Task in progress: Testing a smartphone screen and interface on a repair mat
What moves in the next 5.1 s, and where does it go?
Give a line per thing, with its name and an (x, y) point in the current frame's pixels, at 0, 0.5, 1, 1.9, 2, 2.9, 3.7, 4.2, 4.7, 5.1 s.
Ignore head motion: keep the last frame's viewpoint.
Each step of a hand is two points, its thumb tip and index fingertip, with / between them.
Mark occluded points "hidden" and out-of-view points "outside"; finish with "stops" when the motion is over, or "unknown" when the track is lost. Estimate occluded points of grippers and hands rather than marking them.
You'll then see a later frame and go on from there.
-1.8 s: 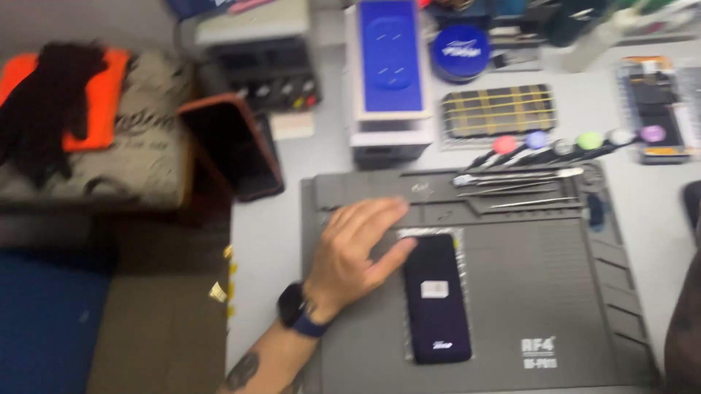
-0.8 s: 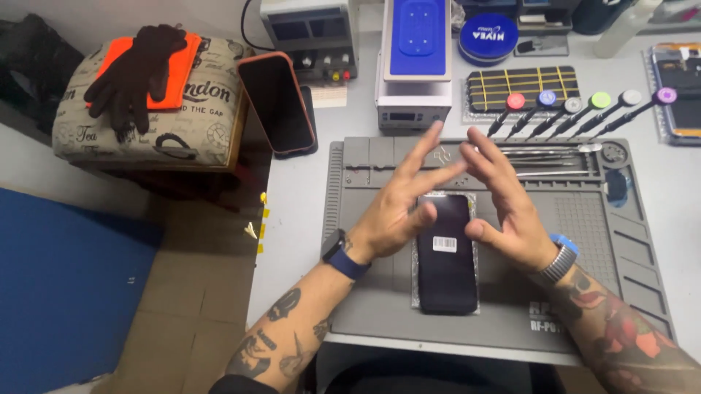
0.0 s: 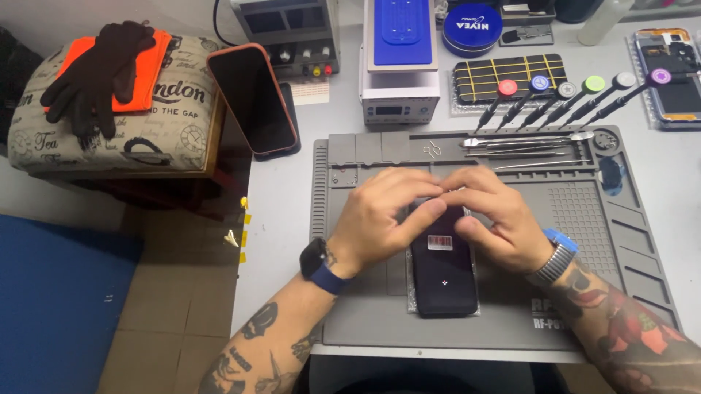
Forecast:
left hand: (441, 206)/(438, 194) (453, 212)/(420, 184) (463, 230)/(431, 181) (456, 265)/(472, 228) (449, 261)/(474, 229) (466, 213)/(527, 202) (419, 215)/(412, 194) (410, 245)/(421, 186) stops
right hand: (461, 224)/(441, 203) (343, 304)/(380, 272) (330, 323)/(348, 269) (355, 328)/(333, 267) (362, 322)/(339, 275) (373, 315)/(365, 255) (480, 196)/(477, 194) (475, 201)/(470, 190) stops

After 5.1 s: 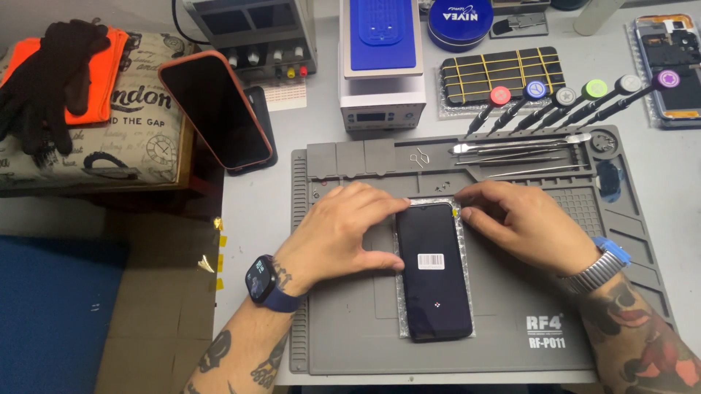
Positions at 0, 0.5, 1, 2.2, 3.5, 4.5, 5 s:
left hand: (401, 268)/(405, 204) (384, 209)/(339, 236) (382, 215)/(357, 234) (379, 213)/(371, 226) (380, 212)/(366, 221) (384, 215)/(358, 229) (387, 212)/(369, 218)
right hand: (467, 215)/(458, 201) (480, 202)/(484, 202) (479, 202)/(482, 202) (478, 203)/(480, 205) (474, 210)/(480, 211) stops

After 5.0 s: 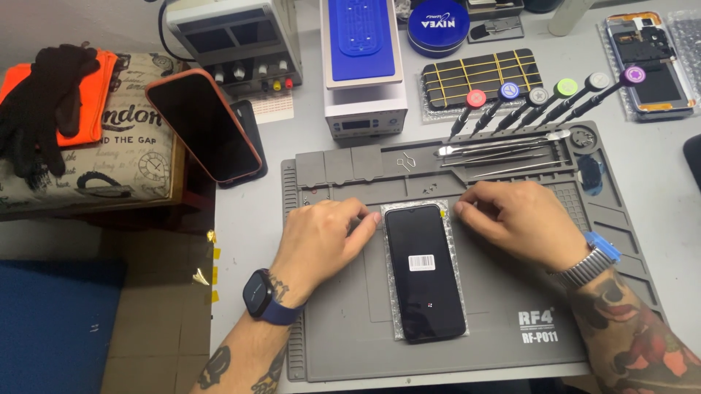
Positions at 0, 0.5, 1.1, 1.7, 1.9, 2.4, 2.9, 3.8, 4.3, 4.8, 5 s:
left hand: (375, 216)/(359, 223) (376, 222)/(355, 232) (371, 218)/(359, 231) (369, 215)/(364, 225) (368, 220)/(363, 229) (369, 223)/(355, 232) (380, 252)/(369, 242) (385, 251)/(366, 257) (391, 255)/(368, 259) (397, 259)/(370, 258) (402, 261)/(371, 258)
right hand: (459, 210)/(463, 209) (461, 210)/(467, 210) (464, 199)/(468, 204) (462, 206)/(468, 211) (462, 205)/(467, 208) (456, 211)/(465, 208) (455, 214)/(464, 211) (457, 245)/(450, 233) (465, 239)/(453, 229) (462, 242)/(448, 226) (470, 246)/(463, 229)

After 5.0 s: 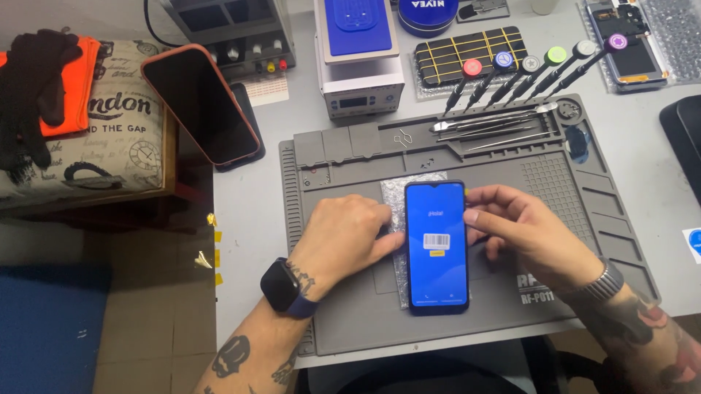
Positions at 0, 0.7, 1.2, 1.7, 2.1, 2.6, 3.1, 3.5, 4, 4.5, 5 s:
black smartphone with barcode sticker: (437, 247) (429, 202) (416, 162) (407, 152) (416, 144) (420, 137) stops
left hand: (403, 235)/(372, 235) (381, 185)/(390, 174) (385, 153)/(402, 136) (375, 145)/(389, 126) (381, 156)/(380, 128) (391, 174)/(383, 130) (404, 206)/(382, 129) (405, 206)/(383, 132) stops
right hand: (468, 216)/(460, 202) (465, 172)/(455, 185) (448, 116)/(431, 124) (415, 166)/(399, 156) (416, 165)/(407, 154) (436, 149)/(414, 147) (453, 142)/(418, 144) (451, 141)/(418, 145) (405, 188)/(418, 144) (466, 135)/(421, 146) (466, 124)/(422, 142)

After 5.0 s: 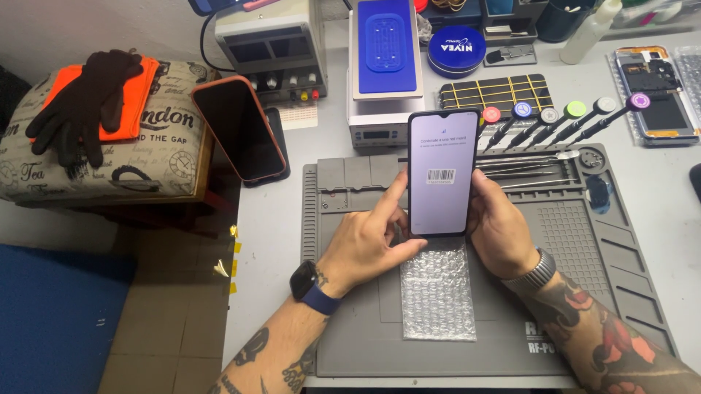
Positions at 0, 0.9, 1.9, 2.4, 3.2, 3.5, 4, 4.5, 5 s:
right hand: (482, 167)/(438, 179) (480, 169)/(440, 183) (450, 195)/(436, 178) (453, 200)/(436, 182) (483, 170)/(429, 186) (489, 174)/(434, 193) (493, 171)/(436, 203) (504, 167)/(452, 218) (512, 164)/(432, 199)

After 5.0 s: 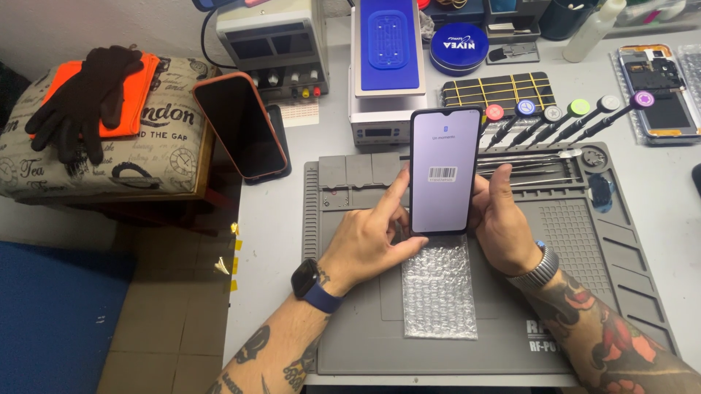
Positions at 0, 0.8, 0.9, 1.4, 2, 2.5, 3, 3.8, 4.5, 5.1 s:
right hand: (515, 162)/(434, 196) (521, 164)/(433, 191) (520, 165)/(433, 192) (448, 225)/(434, 190) stops

